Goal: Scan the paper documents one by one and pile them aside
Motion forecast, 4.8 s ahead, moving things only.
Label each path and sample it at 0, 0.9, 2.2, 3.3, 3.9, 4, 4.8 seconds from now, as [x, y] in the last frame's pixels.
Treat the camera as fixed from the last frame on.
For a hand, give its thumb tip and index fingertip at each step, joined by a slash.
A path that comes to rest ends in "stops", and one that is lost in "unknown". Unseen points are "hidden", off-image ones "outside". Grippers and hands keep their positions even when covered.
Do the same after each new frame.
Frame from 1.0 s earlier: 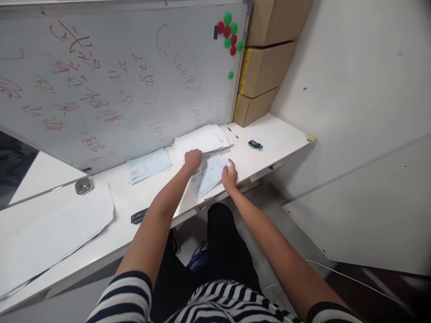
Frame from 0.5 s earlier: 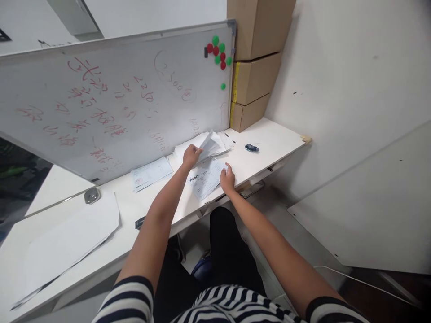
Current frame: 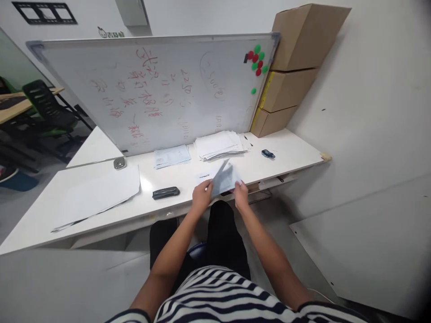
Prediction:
light blue printed forms: [223, 179] [217, 220] [187, 180] [196, 207] [187, 208] [188, 210] [200, 197]
left hand: [213, 184]/[215, 182] [203, 211]/[203, 209] [183, 185]/[181, 180] [170, 194]/[167, 191] [169, 185]/[171, 186] [173, 181]/[173, 181] [170, 191]/[170, 194]
right hand: [236, 181]/[234, 178] [228, 203]/[225, 198] [205, 187]/[217, 176] [212, 210]/[211, 206] [204, 209]/[202, 203] [202, 210]/[202, 204] [217, 199]/[219, 195]

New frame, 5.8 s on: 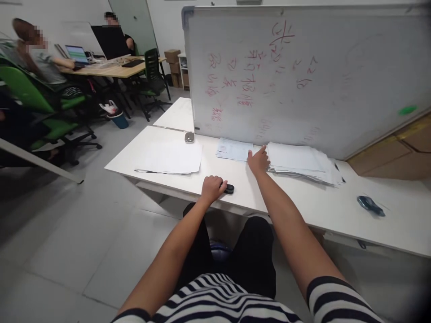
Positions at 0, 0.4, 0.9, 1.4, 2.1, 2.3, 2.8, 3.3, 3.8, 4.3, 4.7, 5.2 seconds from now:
white printed sheets: hidden [298, 155] [302, 157] [300, 154] [295, 156] [298, 156] [301, 156] [301, 157] [301, 157] [304, 150] [262, 194] [263, 193]
left hand: [225, 181]/[221, 184] [225, 180]/[221, 184] [224, 180]/[220, 184] [224, 180]/[220, 183] [224, 180]/[220, 183] [224, 180]/[220, 183] [224, 179]/[220, 183] [223, 179]/[220, 184] [223, 179]/[220, 183] [223, 179]/[221, 180] [232, 200]/[239, 192] [238, 192]/[236, 187]
right hand: [251, 150]/[262, 145] [276, 163]/[287, 157] [285, 159]/[289, 161] [291, 164]/[297, 157] [295, 166]/[291, 165] [296, 167]/[292, 167] [285, 162]/[287, 162] [277, 161]/[277, 157] [282, 165]/[275, 155] [315, 168]/[312, 159] [279, 205]/[290, 196] [295, 203]/[297, 192]

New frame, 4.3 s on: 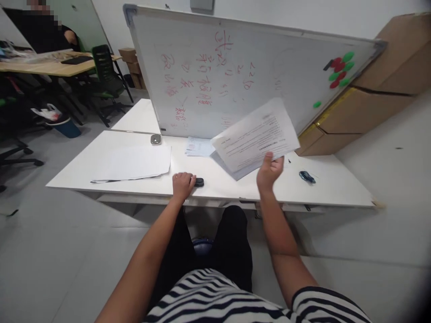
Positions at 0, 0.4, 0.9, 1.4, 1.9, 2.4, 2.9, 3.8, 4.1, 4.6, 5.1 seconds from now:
black stapler: [197, 182] [188, 182] [188, 182] [188, 182] [188, 182] [197, 181] [195, 181] [195, 181] [195, 181] [196, 177] [195, 178]
white printed sheets: [255, 138] [226, 180] [225, 177] [227, 179] [227, 182] [231, 195] [214, 195] [213, 194] [219, 186] [232, 169] [204, 144]
left hand: [194, 174]/[193, 176] [201, 191]/[209, 183] [205, 182]/[205, 179] [211, 182]/[209, 177] [209, 184]/[209, 182] [200, 183]/[198, 177] [200, 185]/[198, 173] [196, 158]/[186, 150] [201, 183]/[198, 170] [201, 180]/[193, 178] [202, 181]/[193, 179]
right hand: [264, 152]/[262, 146] [242, 188]/[250, 178] [251, 183]/[253, 174] [242, 188]/[246, 183] [238, 190]/[239, 186] [243, 203]/[242, 197] [228, 201]/[228, 196] [224, 202]/[223, 198] [234, 191]/[234, 188] [242, 176]/[243, 174] [213, 146]/[220, 139]

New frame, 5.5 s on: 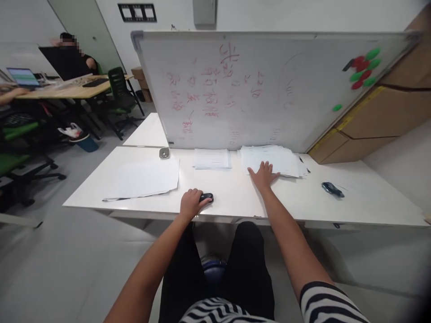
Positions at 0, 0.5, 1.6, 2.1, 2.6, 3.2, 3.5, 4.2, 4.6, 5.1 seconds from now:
black stapler: [205, 197] [205, 195] [203, 195] [194, 207] [194, 207] [194, 207] [194, 207] [194, 207] [194, 207] [203, 201]
white sheets with blank back: [269, 160] [269, 160] [262, 155] [249, 218] [234, 220] [242, 191] [228, 201] [226, 197] [232, 211] [239, 222]
left hand: [209, 199]/[201, 196] [208, 198]/[201, 196] [207, 197]/[201, 195] [210, 221]/[209, 202] [202, 235]/[206, 230] [210, 202]/[207, 200] [209, 212]/[205, 205] [208, 209]/[204, 201] [210, 214]/[202, 201] [205, 202]/[204, 195]
right hand: [251, 167]/[262, 161] [249, 170]/[263, 162] [269, 166]/[261, 169] [286, 239]/[261, 219] [266, 239]/[253, 223] [259, 202]/[260, 192] [241, 207]/[248, 193] [240, 212]/[240, 204] [249, 229]/[247, 223] [255, 244]/[254, 234]

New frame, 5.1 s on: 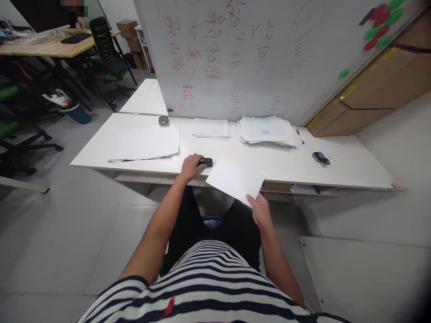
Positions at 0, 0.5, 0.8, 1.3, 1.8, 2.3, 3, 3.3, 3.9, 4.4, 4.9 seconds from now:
black stapler: [204, 161] [203, 163] [205, 163] [204, 163] [207, 164] [205, 163] [210, 161] [221, 156] stops
white sheets with blank back: [235, 180] [223, 180] [223, 180] [225, 178] [231, 181] [258, 146] [213, 127] stops
left hand: [205, 165]/[205, 159] [206, 167]/[205, 161] [208, 145]/[207, 147] [216, 152]/[210, 146] [214, 150]/[207, 146] [211, 147]/[209, 144] [212, 162]/[208, 156] [223, 156]/[219, 151] stops
right hand: [247, 195]/[248, 190] [236, 189]/[236, 184] [235, 187]/[235, 183] [239, 184]/[238, 181] [245, 187]/[245, 190] [269, 161]/[272, 164] [247, 139]/[247, 134] [254, 135]/[260, 129] [255, 133]/[258, 131] [256, 132]/[256, 132] [262, 129]/[257, 134]

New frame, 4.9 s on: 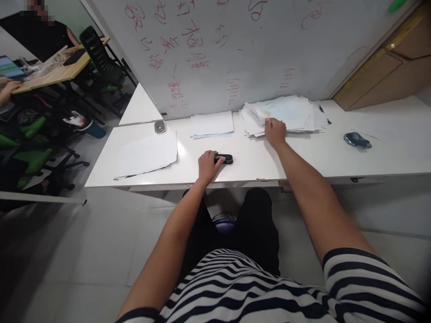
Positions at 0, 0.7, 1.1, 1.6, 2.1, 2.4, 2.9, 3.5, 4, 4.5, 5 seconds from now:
black stapler: [222, 159] [215, 165] [215, 165] [215, 165] [215, 165] [215, 165] [215, 165] [219, 161] [216, 162] stops
white printed forms: [271, 114] [256, 203] [247, 182] [220, 171] [219, 171] [213, 165] [233, 183] [256, 180] [254, 186] [249, 183] [235, 181]
left hand: [223, 159]/[218, 155] [233, 208]/[233, 198] [220, 188]/[210, 185] [191, 177]/[197, 176] [188, 176]/[191, 172] [201, 174]/[202, 166] [213, 187]/[215, 184] [216, 152]/[216, 159] [209, 150]/[214, 156] [208, 150]/[215, 156] [207, 151]/[213, 160]
right hand: [266, 119]/[262, 124] [310, 209]/[295, 196] [268, 192]/[269, 180] [242, 172]/[241, 165] [234, 176]/[236, 165] [226, 171]/[229, 162] [242, 189]/[243, 182] [268, 187]/[270, 183] [265, 193]/[267, 190] [261, 190]/[264, 188] [244, 185]/[246, 183]

